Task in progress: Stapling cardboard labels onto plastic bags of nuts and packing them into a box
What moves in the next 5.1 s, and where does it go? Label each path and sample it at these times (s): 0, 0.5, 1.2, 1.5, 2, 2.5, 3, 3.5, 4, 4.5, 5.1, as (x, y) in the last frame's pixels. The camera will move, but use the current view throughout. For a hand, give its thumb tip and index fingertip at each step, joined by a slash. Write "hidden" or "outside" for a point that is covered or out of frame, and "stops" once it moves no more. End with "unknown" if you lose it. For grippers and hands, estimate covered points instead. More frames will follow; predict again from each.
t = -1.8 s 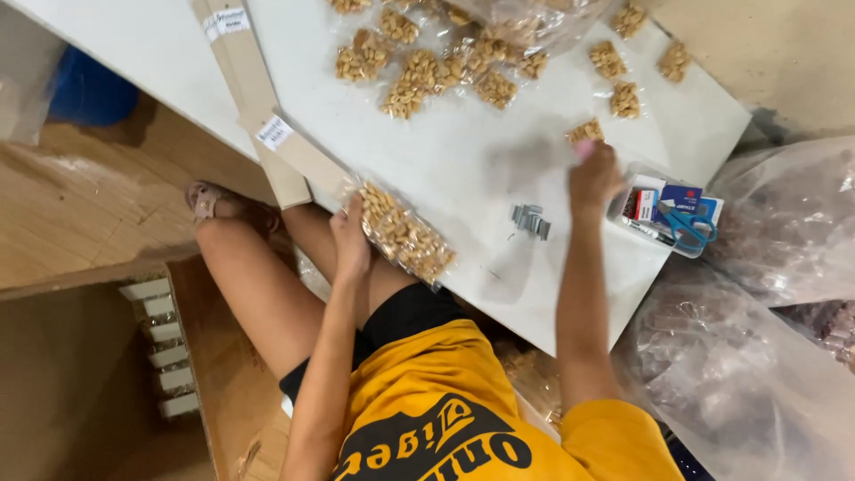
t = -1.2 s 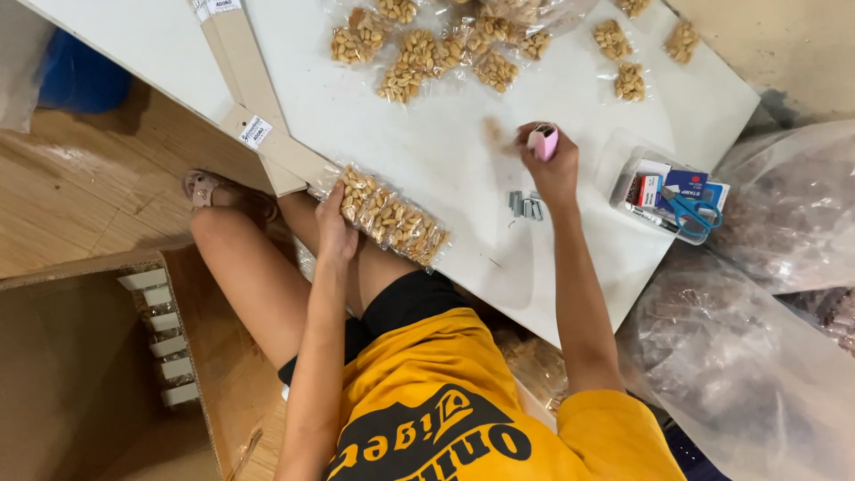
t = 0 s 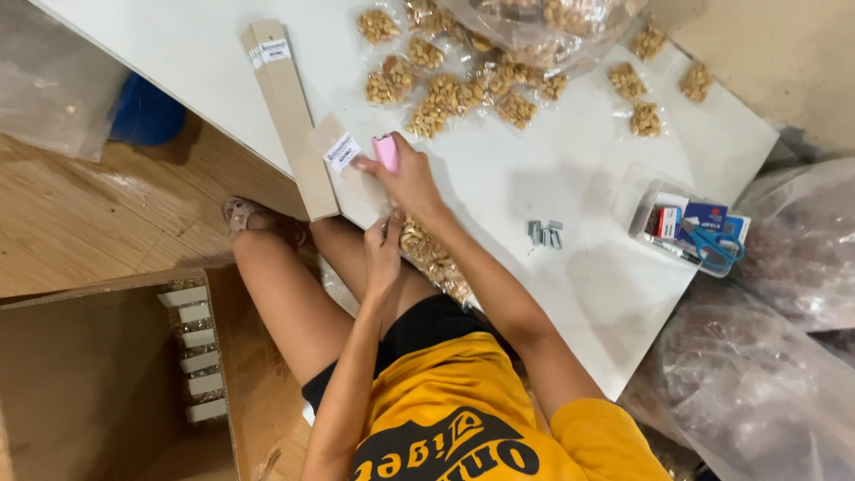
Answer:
pink stapler: (386, 151) (482, 132) (374, 144) (409, 146) (411, 189) (398, 143) (402, 125) (411, 178) (371, 147) (393, 170) (431, 185)
labelled cardboard strip with nut packets: (387, 207) (392, 219) (381, 209) (390, 226) (387, 228) (384, 231) (395, 240) (394, 245) (384, 252) (355, 266) (88, 395)
small packet of nuts: hidden (462, 140) (381, 218) (400, 226) hidden hidden hidden hidden hidden hidden hidden
small packet of nuts: (426, 120) (426, 120) (426, 120) (420, 120) (374, 224) (364, 217) (383, 222) hidden hidden hidden hidden
small packet of nuts: (445, 92) (445, 92) (445, 92) (445, 92) (445, 92) (445, 92) (445, 92) (381, 210) (367, 220) hidden hidden
left hand: (399, 213)/(404, 235) (386, 206)/(390, 223) (395, 204)/(399, 229) (379, 203)/(388, 227) (311, 219)/(356, 198) (377, 202)/(381, 220) (370, 207)/(378, 227) (319, 216)/(359, 198) (363, 213)/(370, 230) (366, 243)/(366, 245) (128, 377)/(135, 359)
right hand: (351, 166)/(378, 152) (476, 141)/(477, 117) (343, 146)/(368, 147) (406, 159)/(423, 125) (387, 215)/(393, 192) (364, 143)/(394, 125) (404, 132)/(407, 105) (388, 193)/(394, 175) (340, 171)/(371, 137) (360, 154)/(371, 133) (416, 142)/(407, 158)

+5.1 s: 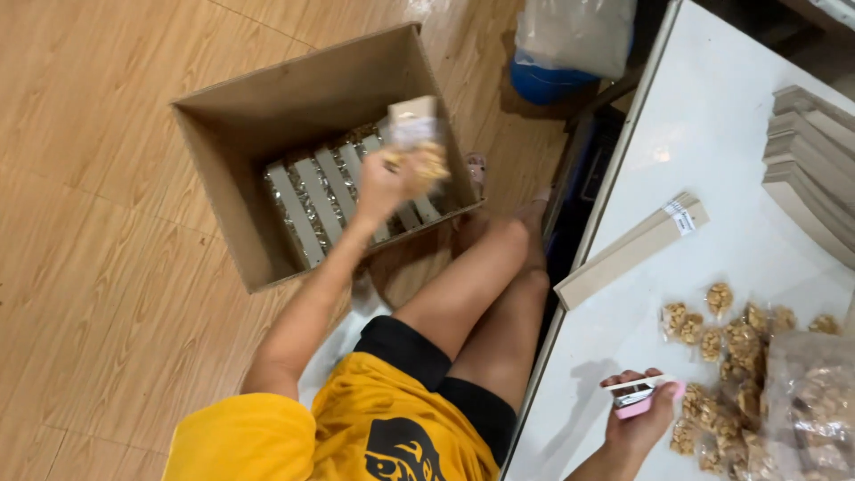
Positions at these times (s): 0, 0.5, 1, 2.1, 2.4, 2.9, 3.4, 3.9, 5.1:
pink stapler: (635, 397) (581, 410) hidden (607, 398) (656, 382) (679, 463) (642, 470) outside (574, 385)
labelled cardboard strip with nut packets: (418, 150) (384, 174) (388, 182) (479, 184) stops
labelled cardboard strip with nut packets: (633, 254) (633, 254) (633, 254) (633, 254) (633, 254) (633, 254) (633, 254) (633, 254) (577, 205)
large clear plastic bag of nut packets: (812, 408) (812, 408) (812, 408) (812, 408) (812, 408) (812, 408) (808, 470) (829, 479) outside
left hand: (413, 159)/(425, 157) (401, 182)/(404, 182) (409, 241)/(417, 239) (534, 202)/(537, 202) (564, 306)/(583, 295) (575, 370)/(584, 374) (574, 330)/(581, 337) (571, 315)/(584, 295) (538, 287)/(541, 264)
right hand: (679, 384)/(654, 370) (615, 395)/(595, 386) (488, 220)/(480, 224) (589, 381)/(604, 375) (641, 387)/(665, 384) (691, 451)/(692, 454) (670, 472)/(659, 464) outside (567, 357)/(572, 364)

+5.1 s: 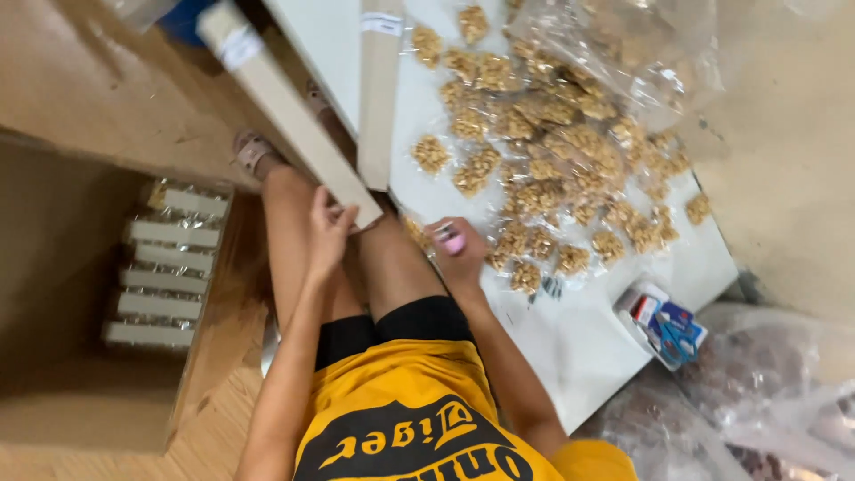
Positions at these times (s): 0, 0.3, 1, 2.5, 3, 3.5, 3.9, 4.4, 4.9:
pink stapler: (450, 240) (434, 208) (418, 180) (455, 207) (446, 172) (461, 178) (449, 188) (432, 176) (474, 216)
labelled cardboard strip with nut packets: (291, 118) (369, 120) (363, 102) (370, 113) (360, 57) (373, 81) (375, 92) (382, 107) (352, 166)
small packet of nuts: (417, 234) (400, 244) (402, 245) (421, 245) (409, 206) (418, 221) (413, 229) (403, 239) (407, 250)
left hand: (355, 207)/(338, 187) (383, 219)/(375, 190) (407, 228)/(381, 181) (429, 221)/(428, 234) (413, 191)/(408, 212) (433, 210)/(423, 226) (420, 209)/(415, 231) (412, 234)/(412, 250) (401, 227)/(401, 230)
right hand: (425, 229)/(432, 230) (401, 223)/(419, 206) (398, 174)/(407, 176) (419, 214)/(439, 204) (407, 173)/(429, 166) (422, 190)/(440, 179) (411, 199)/(431, 184) (412, 169)/(417, 184) (464, 231)/(479, 211)

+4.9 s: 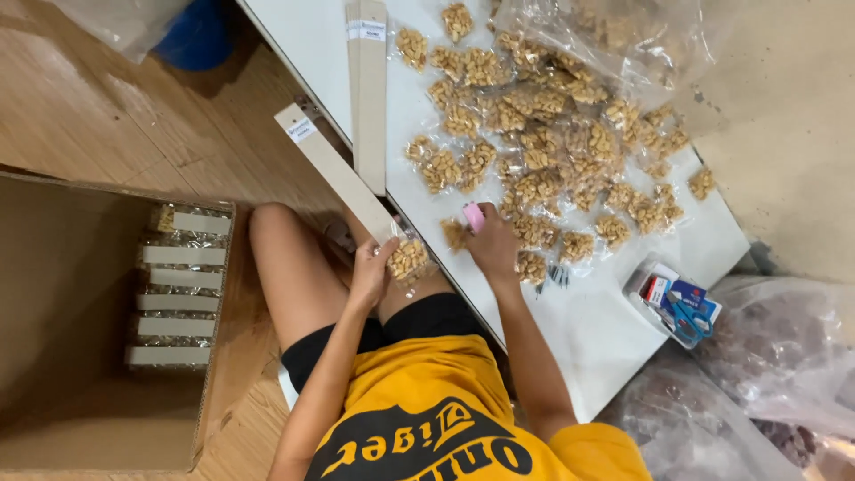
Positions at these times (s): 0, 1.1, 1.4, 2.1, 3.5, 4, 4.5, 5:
pink stapler: (473, 216) (429, 184) (402, 174) (439, 196) (493, 194) (442, 198) (428, 184) (426, 178)
labelled cardboard strip with nut packets: (345, 180) (346, 149) (356, 145) (343, 152) (372, 197) (380, 191) (375, 194) (372, 191)
small packet of nuts: (454, 234) (413, 246) (410, 259) hidden hidden hidden hidden hidden
small packet of nuts: hidden hidden hidden (398, 232) (408, 259) hidden hidden hidden
small packet of nuts: hidden hidden hidden hidden (452, 197) (409, 253) (410, 250) (405, 243)
left hand: (397, 236)/(398, 238) (404, 229)/(404, 252) (403, 235)/(407, 249) (339, 199)/(378, 219) (409, 236)/(406, 243) (406, 231)/(408, 248) (404, 233)/(403, 253) (394, 222)/(400, 239)
right hand: (464, 233)/(477, 212) (404, 184)/(430, 168) (376, 166)/(391, 174) (409, 205)/(429, 186) (462, 194)/(478, 188) (416, 197)/(444, 185) (419, 166)/(419, 172) (416, 185)/(430, 166)

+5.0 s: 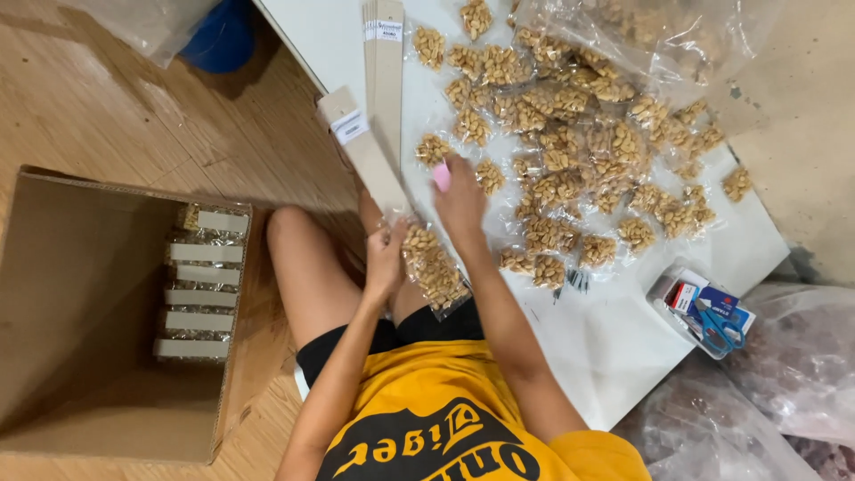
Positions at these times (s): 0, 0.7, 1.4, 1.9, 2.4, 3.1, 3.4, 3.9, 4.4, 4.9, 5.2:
pink stapler: (442, 176) (441, 194) (512, 168) (503, 216) (447, 206) (388, 154) (434, 166) (411, 189) (384, 140) (508, 155) (481, 176)
labelled cardboard strip with nut packets: (386, 191) (381, 189) (381, 197) (371, 223) (380, 203) (380, 207) (372, 212) (371, 212) (386, 212) (374, 219) (368, 221)
small packet of nuts: (488, 175) (404, 225) (402, 227) hidden hidden hidden hidden hidden hidden hidden hidden
small packet of nuts: hidden hidden hidden (461, 243) (404, 238) (397, 243) (386, 227) hidden hidden hidden hidden
small packet of nuts: (432, 150) (432, 150) (432, 150) (432, 150) (432, 150) (432, 150) (434, 153) (382, 219) (396, 226) (380, 219) hidden
small packet of nuts: (470, 127) (470, 127) (470, 127) (470, 127) (470, 127) (470, 127) (470, 127) (470, 127) (470, 127) (481, 151) (468, 159)
left hand: (407, 223)/(414, 240) (407, 212)/(407, 231) (388, 202)/(392, 217) (361, 213)/(370, 219) (363, 202)/(388, 209) (399, 218)/(402, 230) (370, 204)/(376, 211) (365, 201)/(374, 217) (391, 206)/(394, 214) (360, 196)/(366, 211) (351, 198)/(353, 197)
right hand: (432, 183)/(446, 164) (424, 194)/(436, 182) (526, 165)/(533, 149) (476, 229)/(485, 219) (419, 226)/(435, 206) (356, 155)/(375, 153) (445, 161)/(444, 156) (387, 202)/(390, 183) (354, 144)/(372, 142) (482, 157)/(499, 150) (486, 174)/(477, 160)

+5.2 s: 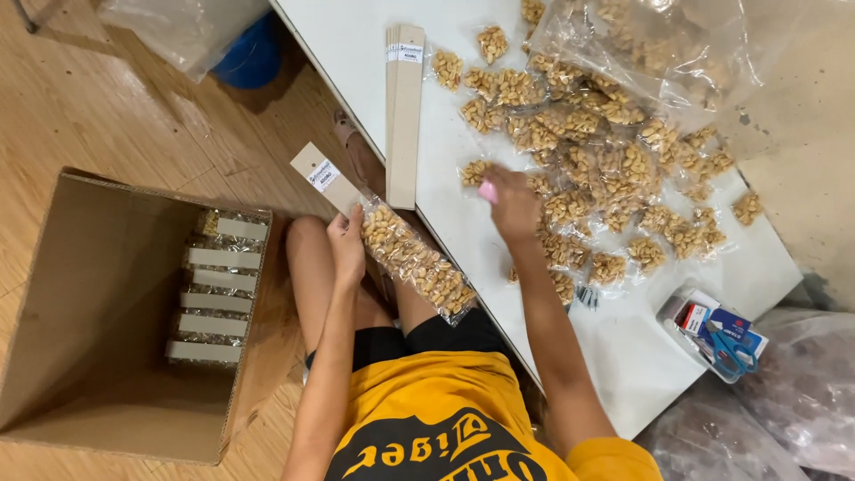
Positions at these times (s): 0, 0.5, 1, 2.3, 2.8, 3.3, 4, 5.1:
pink stapler: (488, 191) (473, 175) (394, 190) (420, 168) (365, 149) (428, 162) (416, 252) (443, 285)
labelled cardboard strip with nut packets: (377, 230) (382, 231) (395, 240) (396, 248) (395, 252) (345, 249) (185, 309) hidden
small packet of nuts: (476, 174) (465, 165) (386, 237) hidden hidden hidden hidden hidden
small packet of nuts: (481, 115) (481, 115) (481, 115) (377, 213) (375, 230) (336, 247) (169, 305) hidden
left hand: (362, 207)/(364, 206) (364, 210)/(365, 205) (331, 201)/(376, 208) (335, 205)/(356, 202) (370, 213)/(376, 222) (328, 232)/(335, 228) (155, 300)/(162, 297) (418, 199)/(383, 168)
right hand: (493, 189)/(485, 175) (469, 191)/(471, 173) (390, 207)/(382, 180) (400, 199)/(400, 172) (329, 162)/(354, 144) (438, 132)/(416, 134) (411, 237)/(404, 239) (426, 288)/(426, 268)

